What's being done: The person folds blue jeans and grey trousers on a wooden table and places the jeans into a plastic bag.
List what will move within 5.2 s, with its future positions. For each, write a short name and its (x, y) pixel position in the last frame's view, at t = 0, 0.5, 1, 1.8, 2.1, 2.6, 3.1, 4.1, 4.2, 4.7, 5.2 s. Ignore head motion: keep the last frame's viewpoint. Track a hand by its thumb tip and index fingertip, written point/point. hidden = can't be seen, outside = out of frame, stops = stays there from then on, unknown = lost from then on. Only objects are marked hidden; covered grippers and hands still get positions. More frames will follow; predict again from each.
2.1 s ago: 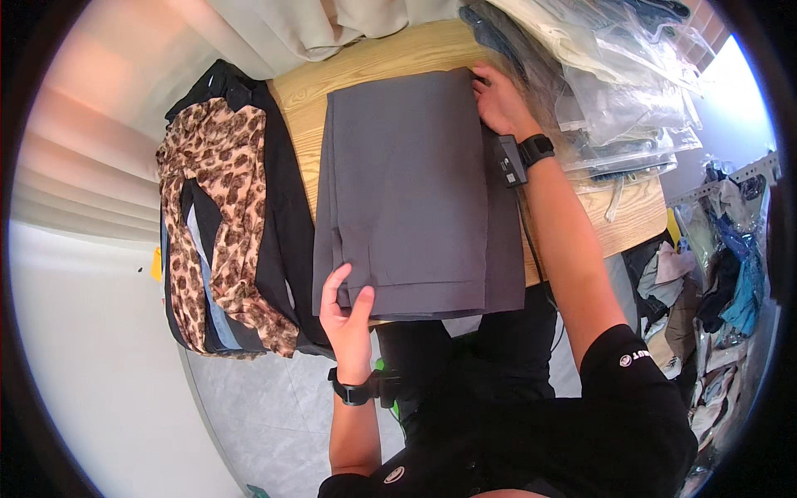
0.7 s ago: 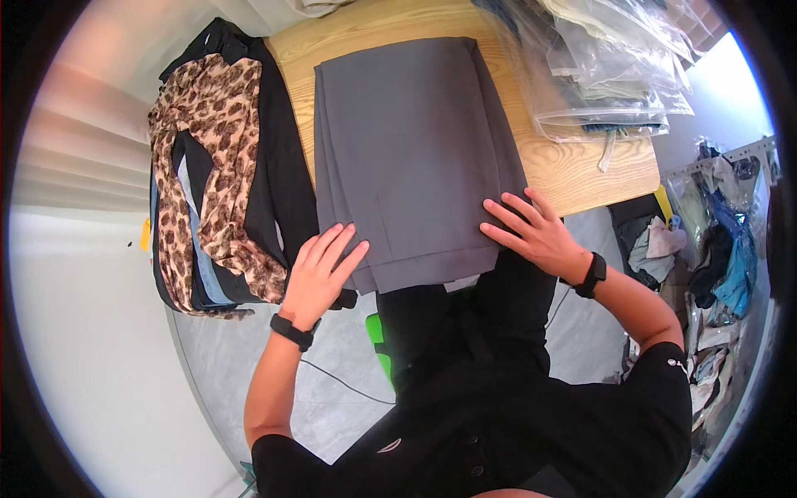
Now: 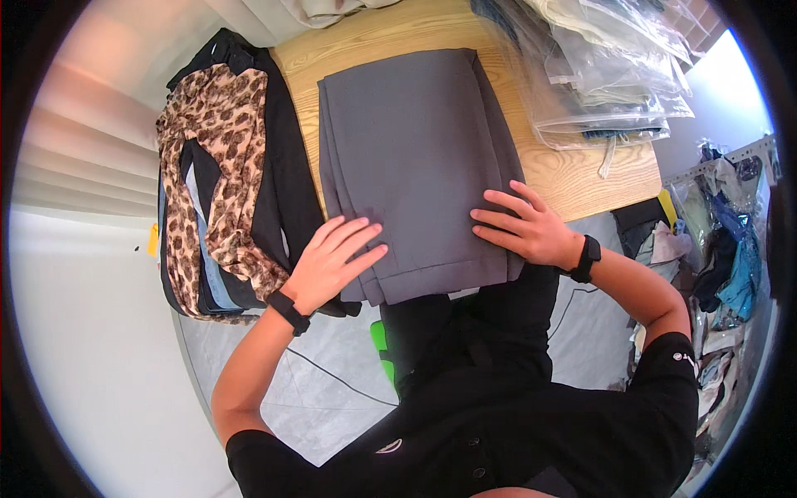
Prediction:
grey trousers: (415, 177) (431, 227) (422, 181) (412, 163) (410, 170) (407, 167) (407, 166) (412, 196) (411, 197) (415, 204) (446, 251)
left hand: (361, 258)/(384, 244) (387, 325)/(404, 317) (340, 172)/(343, 172) (308, 141)/(315, 151) (302, 151)/(308, 168) (316, 180)/(319, 189) (328, 170)/(306, 156) (353, 237)/(322, 205) (348, 221)/(326, 197) (324, 198)/(337, 194) (368, 216)/(355, 210)
right hand: (508, 234)/(482, 223) (524, 291)/(513, 287) (489, 136)/(482, 126) (477, 82)/(481, 86) (483, 100)/(496, 80) (483, 119)/(475, 98) (476, 111)/(476, 97) (477, 193)/(478, 140) (474, 176)/(480, 132) (496, 201)/(483, 177) (493, 345)/(478, 346)

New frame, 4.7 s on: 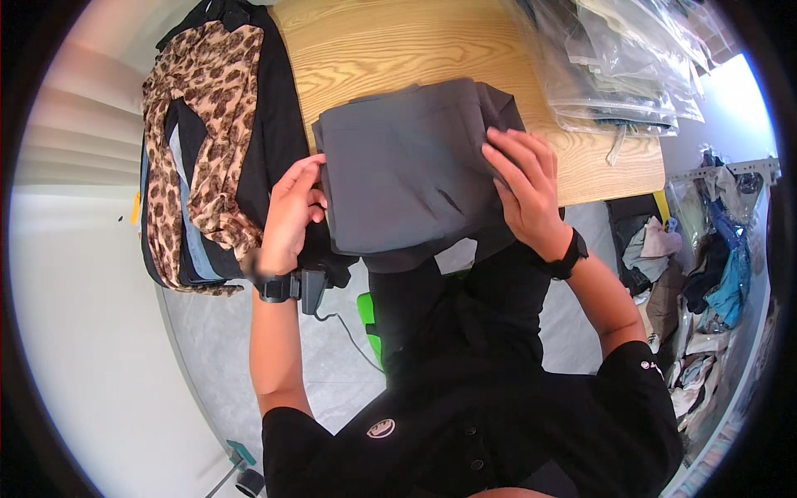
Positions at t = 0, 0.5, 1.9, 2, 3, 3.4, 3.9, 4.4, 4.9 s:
grey trousers: (415, 172) (443, 223) (409, 153) (411, 153) (428, 98) (372, 93) (608, 408) (660, 329) (678, 440)
left hand: (315, 161)/(329, 158) (361, 182)/(347, 175) (385, 124)/(356, 79) (394, 115)/(364, 73) unknown
right hand: (501, 174)/(491, 147) (487, 325)/(471, 325) (492, 128)/(496, 77) (492, 135)/(496, 84) unknown

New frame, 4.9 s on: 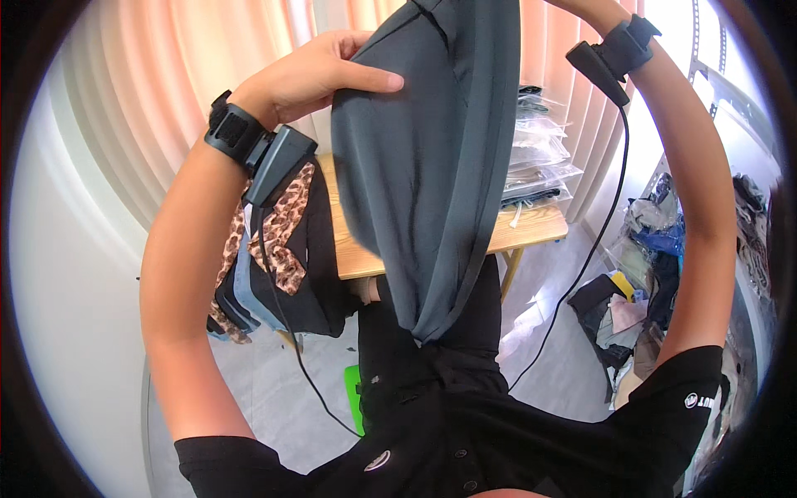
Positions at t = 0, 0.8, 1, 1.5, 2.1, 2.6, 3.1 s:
grey trousers: (433, 162) (381, 144) (383, 148) (369, 154) (362, 208) (373, 214) (384, 228)
left hand: (406, 77)/(410, 63) (218, 9)/(217, 3) outside outside (246, 70)/(247, 70) (302, 115)/(300, 114) (323, 147)/(324, 146)

